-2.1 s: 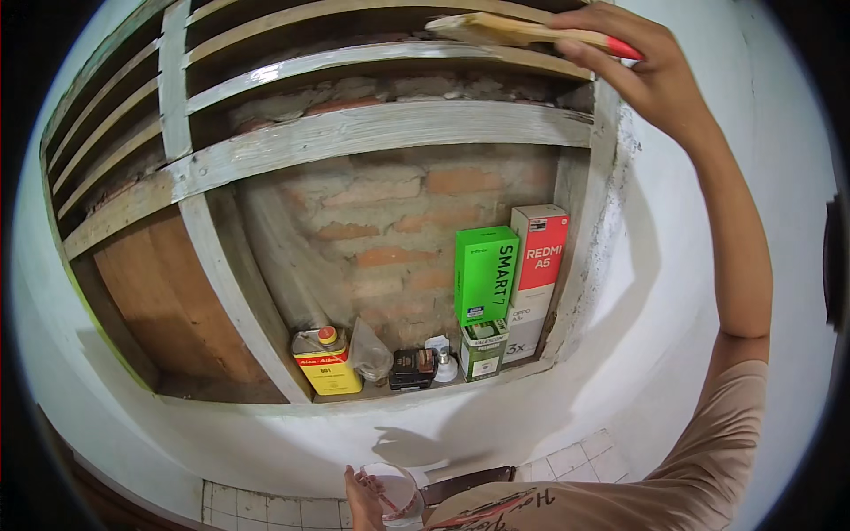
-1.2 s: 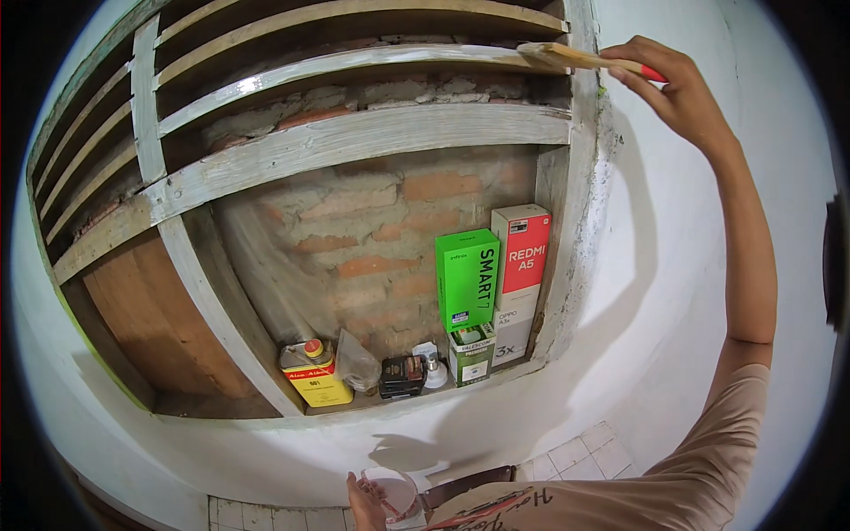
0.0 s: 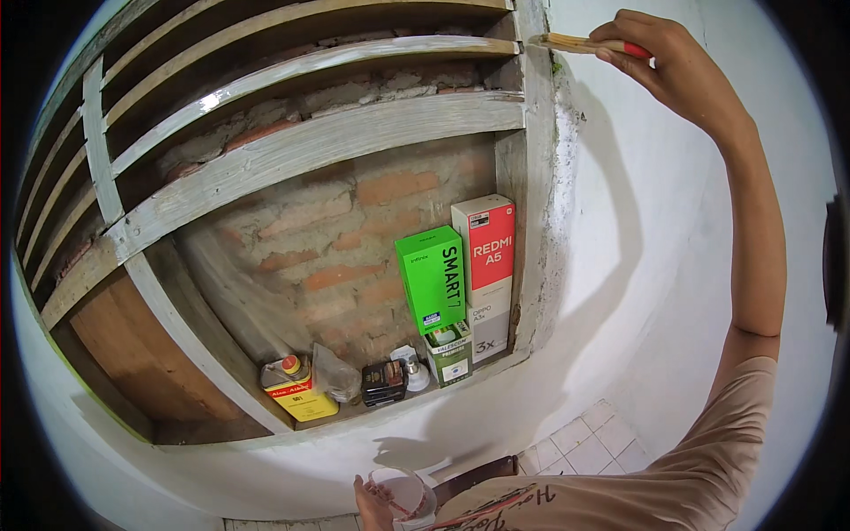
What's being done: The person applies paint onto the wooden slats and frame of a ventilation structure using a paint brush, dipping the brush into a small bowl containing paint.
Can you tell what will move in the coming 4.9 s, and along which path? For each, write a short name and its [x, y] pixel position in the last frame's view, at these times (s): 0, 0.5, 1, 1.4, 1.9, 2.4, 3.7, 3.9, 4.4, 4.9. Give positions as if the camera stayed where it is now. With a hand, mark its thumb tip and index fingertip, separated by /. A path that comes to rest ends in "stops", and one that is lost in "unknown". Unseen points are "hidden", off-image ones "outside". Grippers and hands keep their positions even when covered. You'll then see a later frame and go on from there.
wooden paint brush with red tip: [582, 45] [475, 25] [497, 37] [515, 45] [397, 31] [546, 47] [305, 55] [422, 32] [501, 44] [499, 47]
left hand: [356, 475]/[372, 480] [360, 480]/[377, 484] [356, 476]/[372, 479] [358, 474]/[374, 480] [360, 483]/[376, 486] [358, 480]/[375, 485] [353, 495]/[369, 498] [353, 489]/[369, 494] [360, 477]/[377, 479] [358, 486]/[373, 485]
right hand: [606, 52]/[600, 37] [511, 33]/[517, 24] [527, 45]/[532, 40] [540, 50]/[553, 47] [429, 35]/[431, 19] [574, 54]/[566, 39] [341, 42]/[336, 23] [467, 31]/[461, 16] [528, 53]/[518, 36] [524, 51]/[524, 37]

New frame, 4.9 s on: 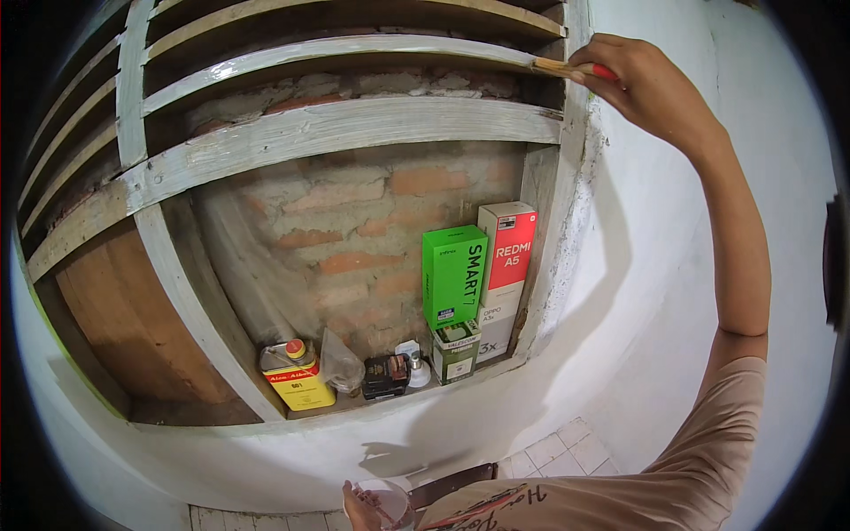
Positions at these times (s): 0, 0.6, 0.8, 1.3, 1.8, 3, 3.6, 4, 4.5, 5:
wooden paint brush with red tip: [563, 69] [390, 33] [297, 38] [121, 104] [156, 87] [385, 447] [379, 451] [375, 452] [369, 455] [371, 446]
small white paint bowl with red handle: [381, 504] [377, 511] [375, 521] outside outside [353, 490] [376, 496] [380, 494] [357, 484] [342, 513]
left hand: [344, 482]/[358, 483] [340, 495]/[356, 498] [340, 504]/[356, 505] [328, 530]/[344, 529] outside [300, 482]/[326, 478] [316, 481]/[329, 477] [319, 481]/[331, 475] [296, 493]/[313, 477] [283, 516]/[301, 503]
right hand: [585, 77]/[585, 65] [415, 36]/[424, 25] [315, 39]/[336, 23] [123, 100]/[148, 75] [172, 85]/[186, 63] [399, 439]/[392, 436] [347, 499]/[344, 499] [359, 501]/[352, 501] [379, 438]/[373, 441] [398, 425]/[385, 429]

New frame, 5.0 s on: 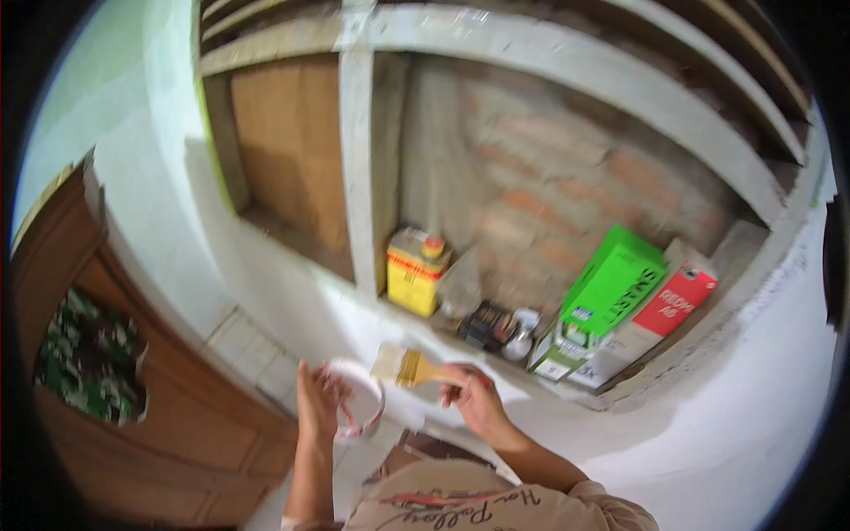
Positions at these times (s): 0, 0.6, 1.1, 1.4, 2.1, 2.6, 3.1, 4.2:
wooden paint brush with red tip: [425, 370] [663, 200] hidden hidden hidden hidden hidden hidden
small white paint bowl with red handle: [348, 400] [344, 405] [361, 404] [365, 403] [373, 404] [380, 405] stops
left hand: [300, 364]/[326, 367] [311, 365]/[330, 376] [336, 359]/[352, 375] [343, 361]/[359, 374] [354, 360]/[370, 373] [358, 359]/[373, 373] [356, 363]/[368, 377] [363, 364]/[373, 380]
right hand: [463, 372]/[449, 366] [698, 251]/[697, 247] unknown

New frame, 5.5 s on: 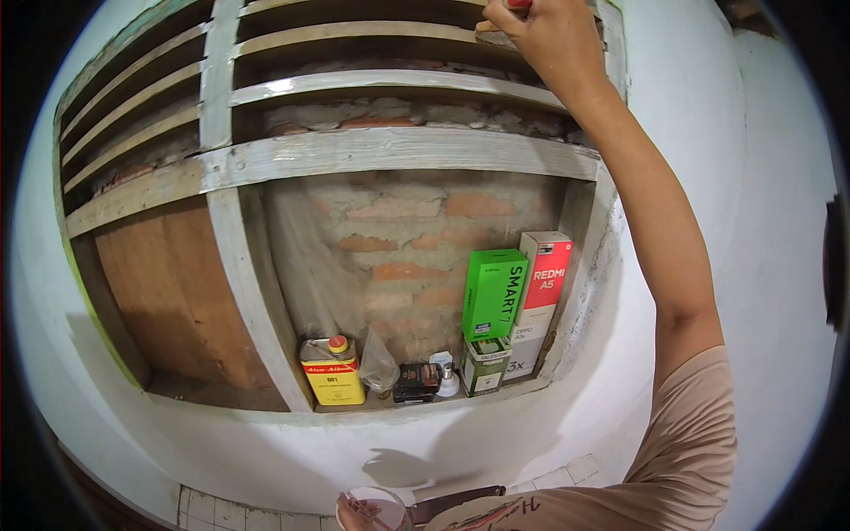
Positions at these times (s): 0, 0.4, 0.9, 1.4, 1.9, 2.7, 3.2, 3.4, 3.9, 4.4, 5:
wooden paint brush with red tip: [494, 25] [397, 19] [275, 31] [214, 42] [272, 25] [262, 40] [403, 21] [466, 15] [372, 21] [332, 22] [468, 15]
small white paint bowl with red handle: [373, 511] [361, 525] outside outside outside outside [357, 529] [358, 524] outside outside [349, 525]
left hand: [340, 493]/[355, 497] [329, 506]/[344, 509] [323, 524]/[341, 523] outside outside/[337, 530] [321, 524]/[338, 524] [324, 512]/[340, 515] [325, 509]/[340, 510] [322, 516]/[336, 517] [321, 522]/[335, 522] [319, 508]/[335, 511]
right hand: outside/[523, 11] outside outside outside outside outside/[287, 5] outside outside outside outside outside/[507, 2]

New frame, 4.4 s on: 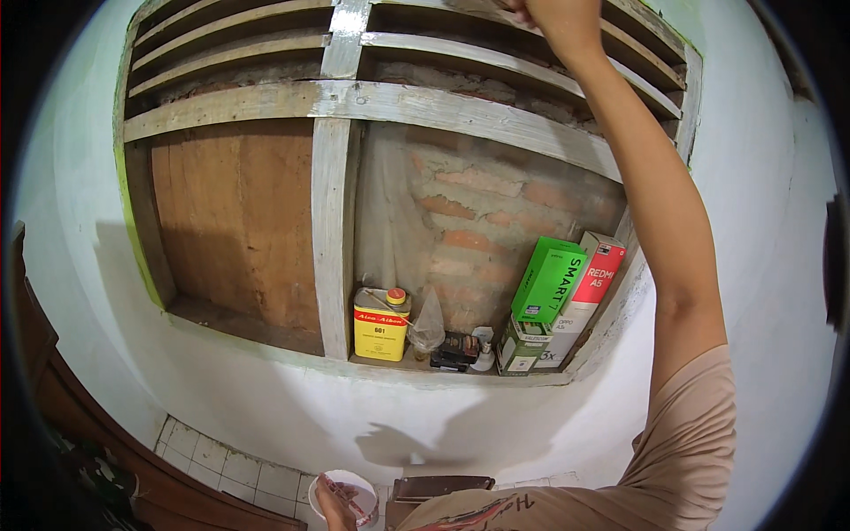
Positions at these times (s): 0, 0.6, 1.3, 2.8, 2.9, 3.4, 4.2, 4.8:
wooden paint brush with red tip: [491, 4] [598, 37] hidden [493, 11] [516, 13] [518, 12] [639, 45] [418, 410]
small white paint bowl with red handle: [344, 498] [346, 484] [343, 498] [343, 490] [347, 489] [356, 482] [359, 477] [363, 449]
left hand: [318, 475]/[332, 477] [321, 460]/[336, 466] [314, 477]/[327, 480] [317, 467]/[331, 472] [320, 464]/[333, 469] [331, 458]/[344, 463] [334, 451]/[347, 456] [319, 426]/[349, 428]
right hand: outside [606, 11]/[630, 37] outside outside outside/[554, 2] outside [653, 39]/[649, 40] [431, 409]/[426, 403]

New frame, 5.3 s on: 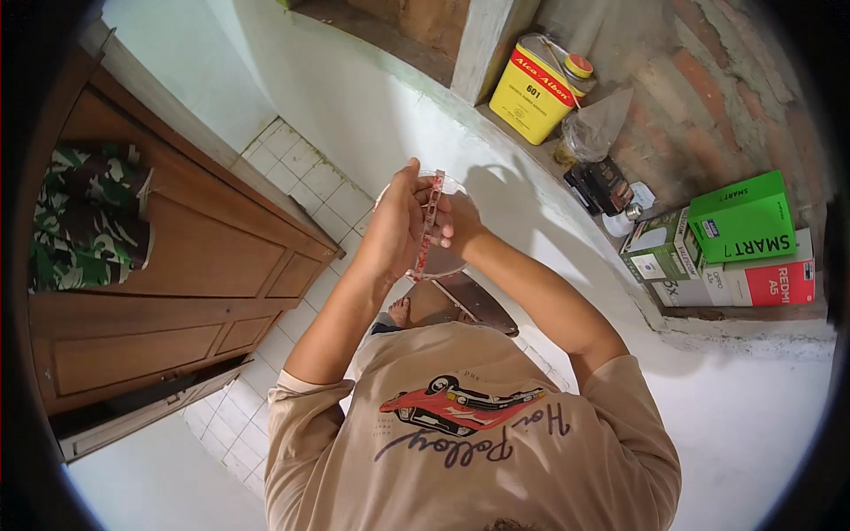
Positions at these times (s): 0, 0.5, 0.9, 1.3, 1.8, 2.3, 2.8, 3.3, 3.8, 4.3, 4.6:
wooden paint brush with red tip: [509, 212] [511, 210] [512, 208] [708, 165] hidden hidden hidden hidden hidden hidden hidden
small white paint bowl with red handle: [428, 231] [442, 244] [418, 212] [395, 233] [409, 226] [409, 222] [416, 226] [418, 227] stops
left hand: [412, 163]/[446, 186] [410, 168]/[449, 185] [357, 165]/[413, 173] [356, 178]/[391, 191] [376, 176]/[406, 193] [389, 169]/[412, 188] [401, 170]/[424, 191] [405, 168]/[426, 191] [412, 172]/[430, 196] stops
right hand: [427, 202]/[423, 216] [440, 208]/[435, 211] [549, 215]/[534, 207] [748, 216]/[740, 186] unknown

